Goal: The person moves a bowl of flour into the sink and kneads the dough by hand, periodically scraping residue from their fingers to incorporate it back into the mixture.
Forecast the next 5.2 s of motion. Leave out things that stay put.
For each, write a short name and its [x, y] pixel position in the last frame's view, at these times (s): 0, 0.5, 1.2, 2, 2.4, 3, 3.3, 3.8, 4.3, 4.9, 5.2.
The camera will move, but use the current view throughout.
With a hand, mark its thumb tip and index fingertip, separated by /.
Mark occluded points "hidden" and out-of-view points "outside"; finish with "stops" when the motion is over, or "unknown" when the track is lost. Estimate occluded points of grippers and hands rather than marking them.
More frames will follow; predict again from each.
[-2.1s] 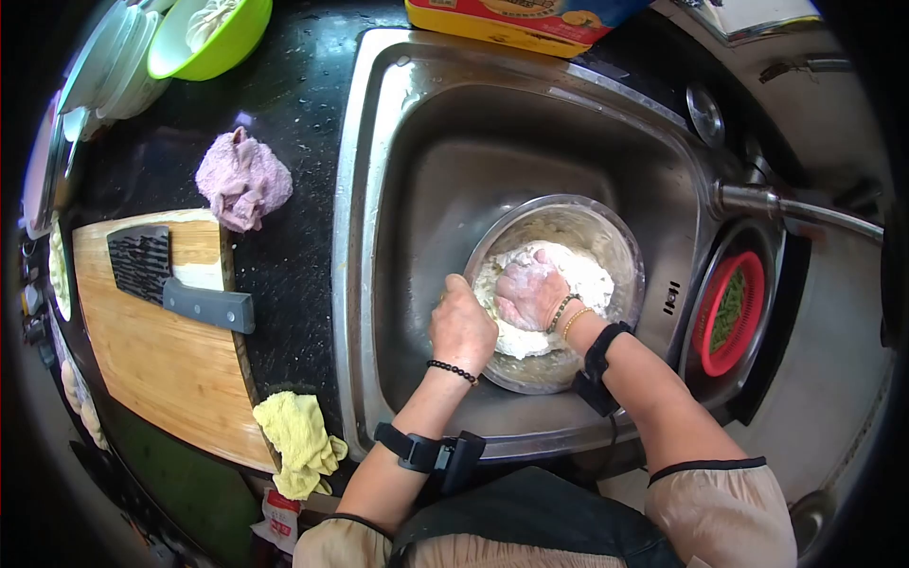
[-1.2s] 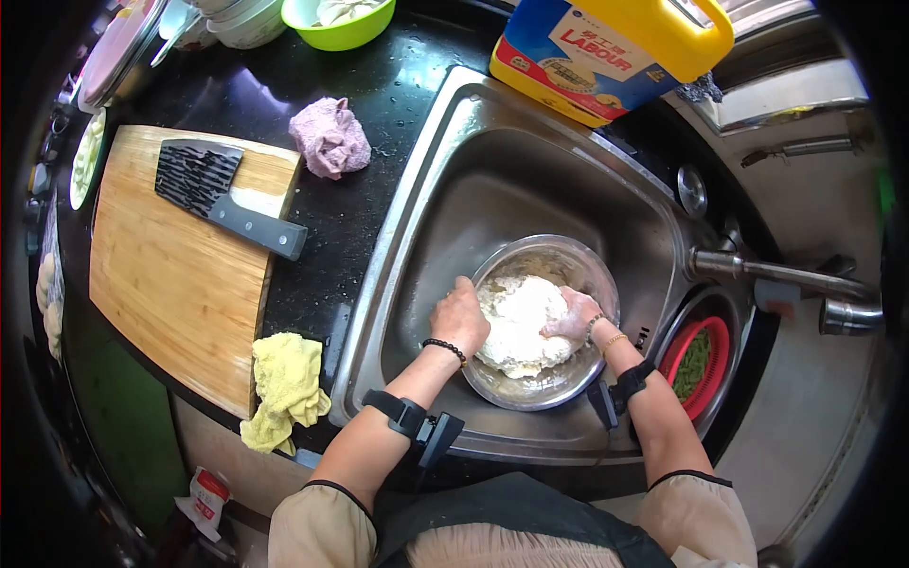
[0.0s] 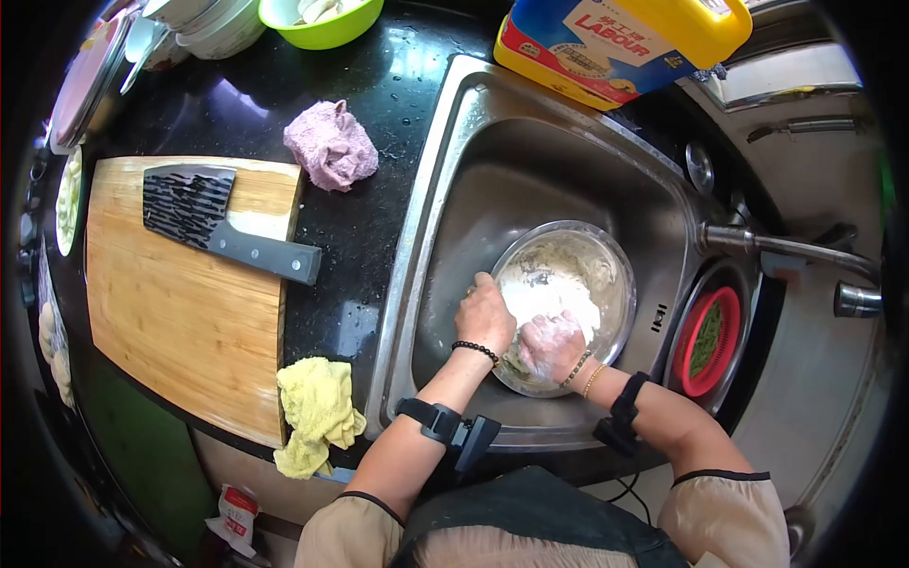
white dough: [547, 305] [544, 306] [541, 310] [567, 326] [562, 320] [561, 312] [557, 306] [554, 313] [542, 313] [556, 308] [549, 312]
right hand: [527, 342]/[533, 338] [540, 308]/[544, 303] [548, 274]/[541, 251] [571, 351]/[581, 349] [549, 366]/[552, 354] [530, 338]/[532, 328] [523, 317]/[527, 311] [514, 299]/[519, 275] [577, 306]/[570, 272] [584, 309]/[604, 286] [564, 319]/[571, 326]

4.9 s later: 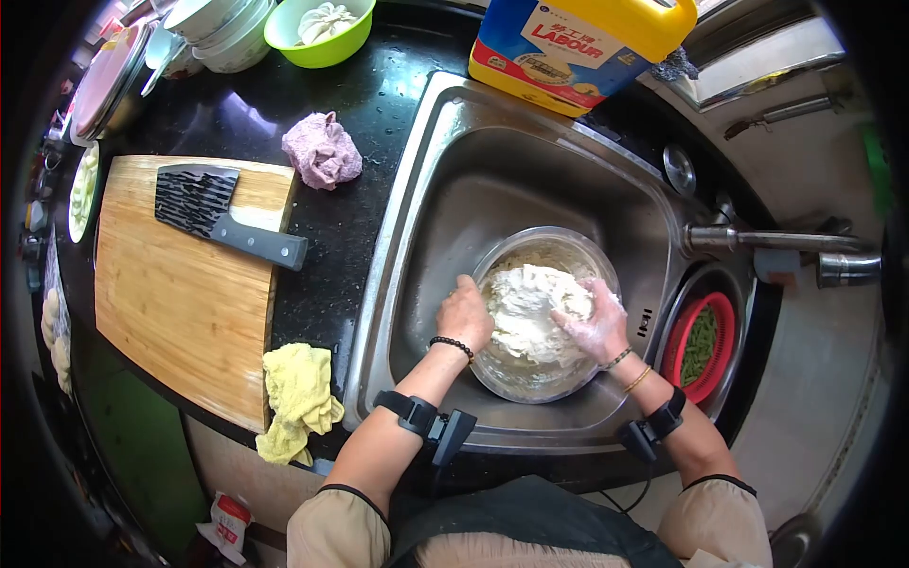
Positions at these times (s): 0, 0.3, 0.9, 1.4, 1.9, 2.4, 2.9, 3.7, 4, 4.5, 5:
white dough: [535, 310] [527, 312] [539, 311] [535, 304] [532, 301] [530, 315] [553, 304] [536, 312] [537, 313] [534, 318] [523, 322]
right hand: [563, 310]/[583, 288] [542, 319]/[550, 327] [507, 342]/[512, 336] [522, 299]/[527, 296] [536, 272]/[543, 267] [502, 301]/[520, 274] [574, 334]/[586, 302] [521, 347]/[519, 344] [517, 334]/[515, 331] [546, 325]/[562, 308] [515, 258]/[538, 264]

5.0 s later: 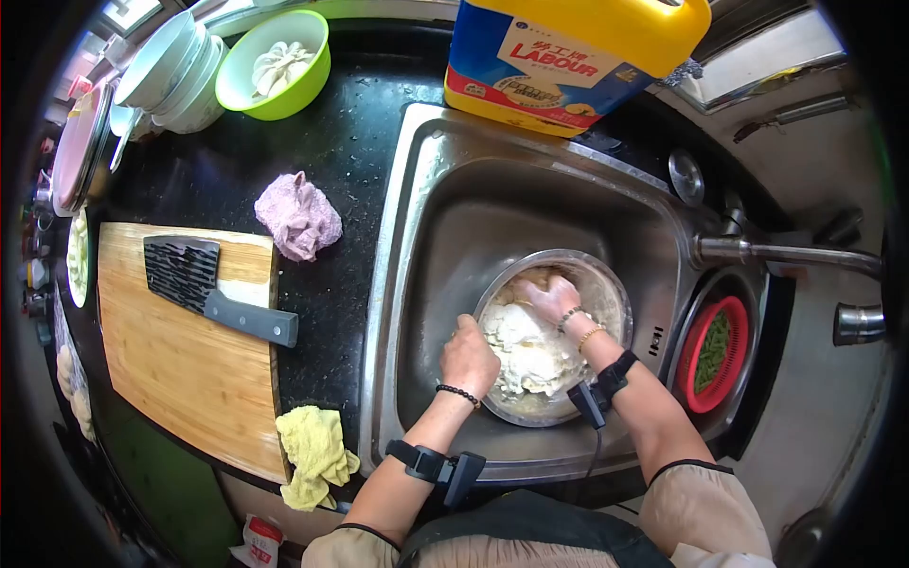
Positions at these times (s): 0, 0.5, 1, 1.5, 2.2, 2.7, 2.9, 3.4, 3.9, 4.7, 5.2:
white dough: [531, 348] [543, 356] [546, 352] [546, 346] [550, 335] [534, 343] [534, 343] [553, 339] [529, 343] [535, 338] [538, 333]
right hand: [518, 285]/[543, 285] [490, 357]/[501, 337] [539, 388]/[552, 376] [533, 382]/[541, 376] [484, 329]/[488, 313] [570, 373]/[579, 298] [572, 366]/[572, 302] [602, 356]/[602, 317] [537, 371]/[553, 342] [498, 381]/[503, 367] [488, 382]/[485, 372]

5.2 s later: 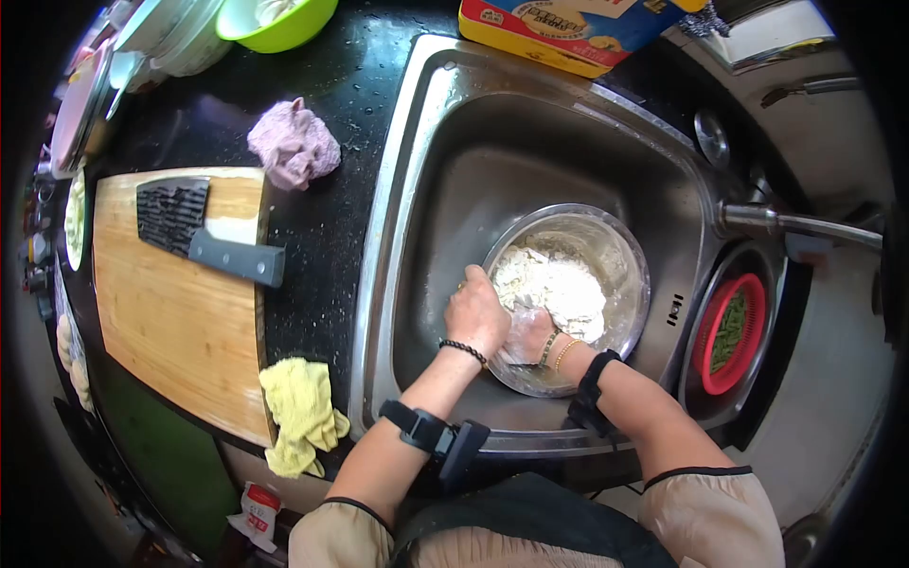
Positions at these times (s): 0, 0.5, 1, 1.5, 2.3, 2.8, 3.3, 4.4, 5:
white dough: [551, 294] [548, 312] [551, 318] [552, 320] [543, 306] [556, 303] [559, 298] [565, 316] [558, 326]
right hand: [495, 344]/[492, 333] [534, 298]/[542, 250] [540, 310]/[547, 257] [561, 360]/[577, 330] [532, 358]/[529, 341] [503, 322]/[505, 309] [500, 302]/[496, 285] [588, 349]/[603, 328] [562, 360]/[572, 345]

